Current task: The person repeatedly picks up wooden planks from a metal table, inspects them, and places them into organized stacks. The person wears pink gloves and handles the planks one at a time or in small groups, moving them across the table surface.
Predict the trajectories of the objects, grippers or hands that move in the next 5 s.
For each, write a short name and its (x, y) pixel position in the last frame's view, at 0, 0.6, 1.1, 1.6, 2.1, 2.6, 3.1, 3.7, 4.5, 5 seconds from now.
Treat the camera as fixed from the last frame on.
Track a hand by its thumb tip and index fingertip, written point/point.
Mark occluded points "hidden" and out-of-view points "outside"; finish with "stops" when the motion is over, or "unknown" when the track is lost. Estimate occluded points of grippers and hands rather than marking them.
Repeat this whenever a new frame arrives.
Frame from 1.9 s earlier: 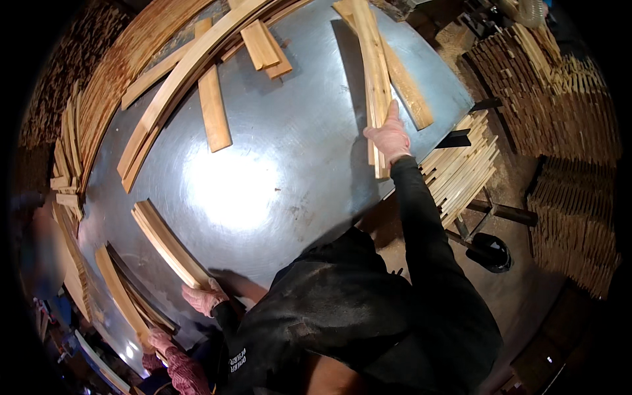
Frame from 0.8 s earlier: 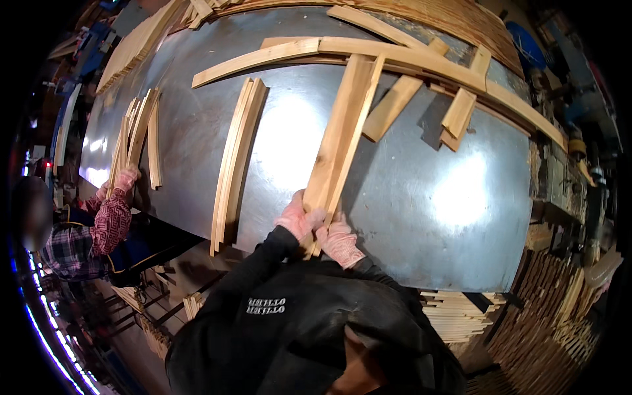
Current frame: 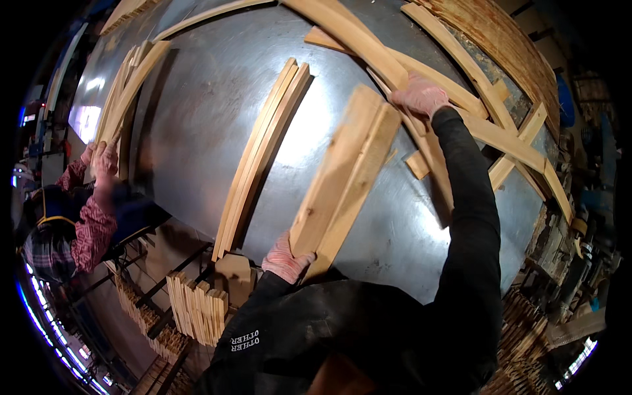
bundle of curved wooden planks: (262, 158) (262, 158) (262, 158) (262, 158) (262, 158) (211, 130) (189, 141) (184, 177) stops
reddish wooden plank with knot: (334, 173) (307, 160) (311, 171) (290, 159) (290, 159) (290, 159) (290, 159) (270, 172) (297, 147) (293, 139)
knotty yellow wooden plank: (357, 188) hidden hidden (303, 171) stops
small bunch of pale planks: (365, 44) (411, 171) (411, 212) (399, 223) (367, 207) (218, 152) (203, 142) (203, 178) stops
pale curved wooden plank: hidden hidden hidden hidden hidden (430, 84) (418, 78) (441, 110) (470, 158) (404, 175)
light wooden plank: hidden hidden hidden hidden hidden (353, 55) (353, 55) (396, 57) (410, 274) (396, 252)
left hand: (311, 255)/(293, 230) (285, 236)/(263, 215) (297, 220)/(276, 197) (330, 237)/(327, 199) (262, 202)/(240, 183) (209, 173)/(193, 157) (193, 185)/(170, 160) (258, 219)/(271, 209) (269, 225)/(251, 194) (282, 234)/(258, 197)
right hand: (396, 96)/(410, 80) (418, 204)/(400, 197) (411, 244)/(397, 225) (374, 238)/(370, 225) (343, 244)/(347, 227) (214, 211)/(235, 194) (433, 105)/(452, 69) (456, 159)/(475, 137) (483, 179)/(437, 153) (414, 190)/(392, 185)

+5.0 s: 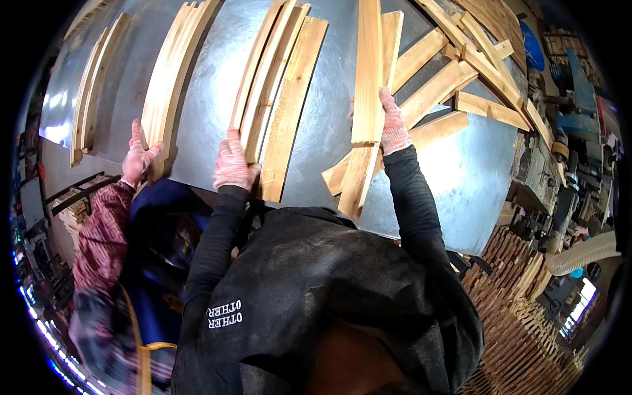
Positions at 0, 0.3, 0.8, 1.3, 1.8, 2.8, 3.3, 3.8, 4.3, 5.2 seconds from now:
reddish wooden plank with knot: (259, 74) (257, 67) (243, 88) (245, 78) (261, 103) (280, 74) (280, 74) (280, 74) (280, 74) hidden
pale curved wooden plank: (368, 69) (357, 41) (189, 65) (187, 73) (187, 73) hidden hidden hidden hidden hidden
light wooden plank: (375, 133) (367, 75) (296, 77) (330, 91) (322, 89) (183, 60) (213, 27) (213, 27) hidden hidden
orange-toned wooden plank: hidden hidden hidden (415, 88) (415, 88) (415, 88) (415, 88) (338, 81) (310, 94) (220, 97)
left hand: (257, 167)/(229, 129) (247, 142)/(211, 115) (202, 111)/(195, 103) (235, 148)/(200, 120) (263, 141)/(238, 137) (184, 126)/(170, 120) (284, 112)/(262, 96) (325, 97)/(332, 98) (252, 193)/(248, 169) (239, 137)/(227, 120)
right hand: (382, 90)/(360, 94) (353, 78)/(351, 73) (303, 74)/(304, 72) (353, 60)/(326, 61) (315, 74)/(329, 70) (313, 117)/(343, 99) (383, 74)/(419, 77) (402, 89)/(405, 50) (396, 34)/outside (331, 20)/(342, 30)

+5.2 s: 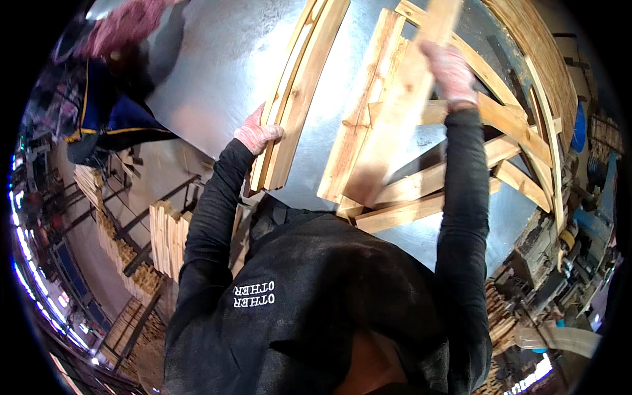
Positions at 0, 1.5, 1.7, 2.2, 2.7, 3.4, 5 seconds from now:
knotty yellow wooden plank: (360, 104) (360, 104) (360, 104) (360, 104) (360, 104) (360, 104) (339, 86)
orange-toned wooden plank: (286, 94) (302, 21) (302, 21) (302, 21) (302, 21) hidden hidden
reddish plank with dark knot: hidden (435, 110) (394, 125) (287, 54) (275, 57) (275, 57) (292, 98)
pale plank with jagged end: hidden (459, 19) (459, 19) (417, 4) (420, 22) (227, 14) (182, 15)
left hand: (283, 128)/(275, 103) (297, 127)/(292, 100) (375, 148)/(379, 138) (290, 85)/(279, 74) (370, 80)/(377, 80) (199, 85)/(190, 73) (285, 124)/(287, 107)
right hand: (422, 47)/(426, 60) (425, 125)/(455, 120) (406, 151)/(408, 128) (375, 31)/(410, 21) (420, 68)/(433, 55) (472, 74)/(483, 43) (335, 66)/(328, 70)

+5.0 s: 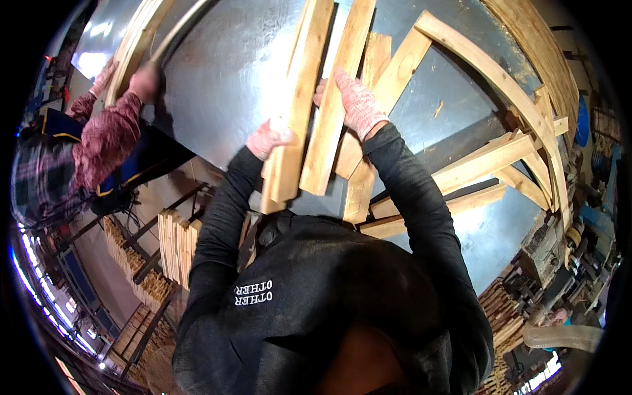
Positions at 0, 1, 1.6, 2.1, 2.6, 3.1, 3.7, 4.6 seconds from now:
knotty yellow wooden plank: (338, 94) (256, 93) (283, 74) (277, 81) hidden hidden hidden hidden
wooden plank with rough end: (363, 168) (363, 168) (363, 168) (348, 104) (291, 70) (301, 76) stops
reddish plank with dark knot: (291, 109) (253, 103) (272, 80) (264, 85) (266, 66) (286, 57) stops
curved tan wooden plank: (489, 74) (489, 74) (489, 74) (489, 74) (489, 74) (547, 157) (434, 122) (296, 40)
smooth tan wooden plank: hidden hidden hidden hidden hidden (522, 201) (501, 124) (264, 81)
left hand: (287, 135)/(288, 117) (264, 107)/(254, 95) (286, 122)/(243, 89) (267, 136)/(233, 99) (263, 142)/(240, 116) (324, 180)/(328, 161) (380, 130)/(378, 129) (288, 111)/(250, 90)
right hand: (333, 74)/(325, 78) (403, 42)/(401, 41) (352, 106)/(390, 81) (376, 74)/(363, 59) (271, 98)/(283, 82) (475, 111)/(481, 103) (484, 143)/(498, 134) (459, 100)/(480, 90)

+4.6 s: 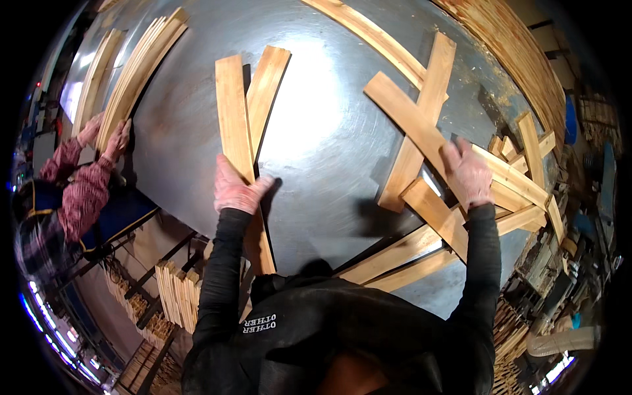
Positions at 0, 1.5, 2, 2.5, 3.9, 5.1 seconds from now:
curved tan wooden plank: (259, 114) (246, 172) (238, 160) (198, 128) hidden hidden
smooth tan wooden plank: (237, 148) (248, 180) (245, 163) (205, 130) hidden hidden
long knotted wooden plank: hidden hidden hidden hidden (439, 272) (409, 250)
left hand: (263, 177)/(225, 156) (265, 151)/(233, 122) (248, 159)/(233, 146) (203, 165)/(189, 151) (360, 169)/(351, 157) (222, 174)/(207, 160)
right hand: (440, 148)/(463, 131) (295, 82)/(280, 98) (299, 180)/(319, 134) (359, 59)/(412, 61) (441, 205)/(467, 209) (403, 252)/(390, 232)

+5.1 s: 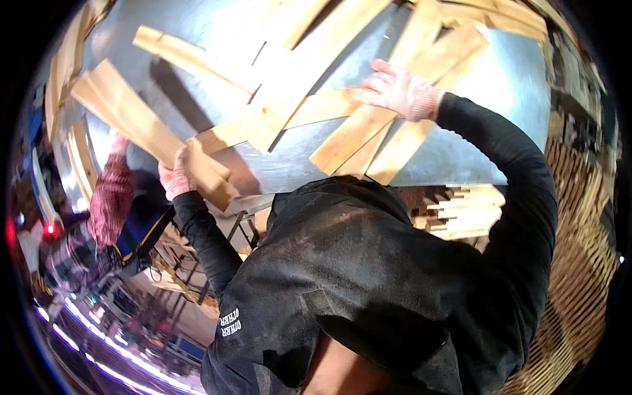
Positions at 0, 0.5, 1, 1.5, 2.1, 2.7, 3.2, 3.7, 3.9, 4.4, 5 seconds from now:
long knotted wooden plank: (400, 99) (364, 74) (307, 44) stops
pale knotted wooden plank: hidden hidden outside outside outside (283, 41) (327, 60) (244, 102) (269, 90) (257, 85) (232, 116)
curved peach wooden plank: hidden hidden outside outside outside outside (313, 2) (305, 26) (306, 34) (283, 59) (183, 54)
left hand: (183, 149)/(171, 149) (222, 115)/(200, 105) (256, 99)/(214, 80) (245, 103)/(229, 96) (149, 163)/(138, 169) (262, 69)/(245, 63) (262, 64)/(266, 57) (259, 91)/(271, 94) (271, 91)/(275, 87) (251, 75)/(248, 72) (226, 98)/(212, 87)
right hand: (390, 102)/(354, 89) outside (245, 15)/(250, 14) (250, 38)/(266, 22) outside (292, 11)/outside (338, 57)/(364, 15) (347, 99)/(359, 60) (295, 100)/(298, 66) (324, 72)/(293, 82) (199, 69)/(222, 23)

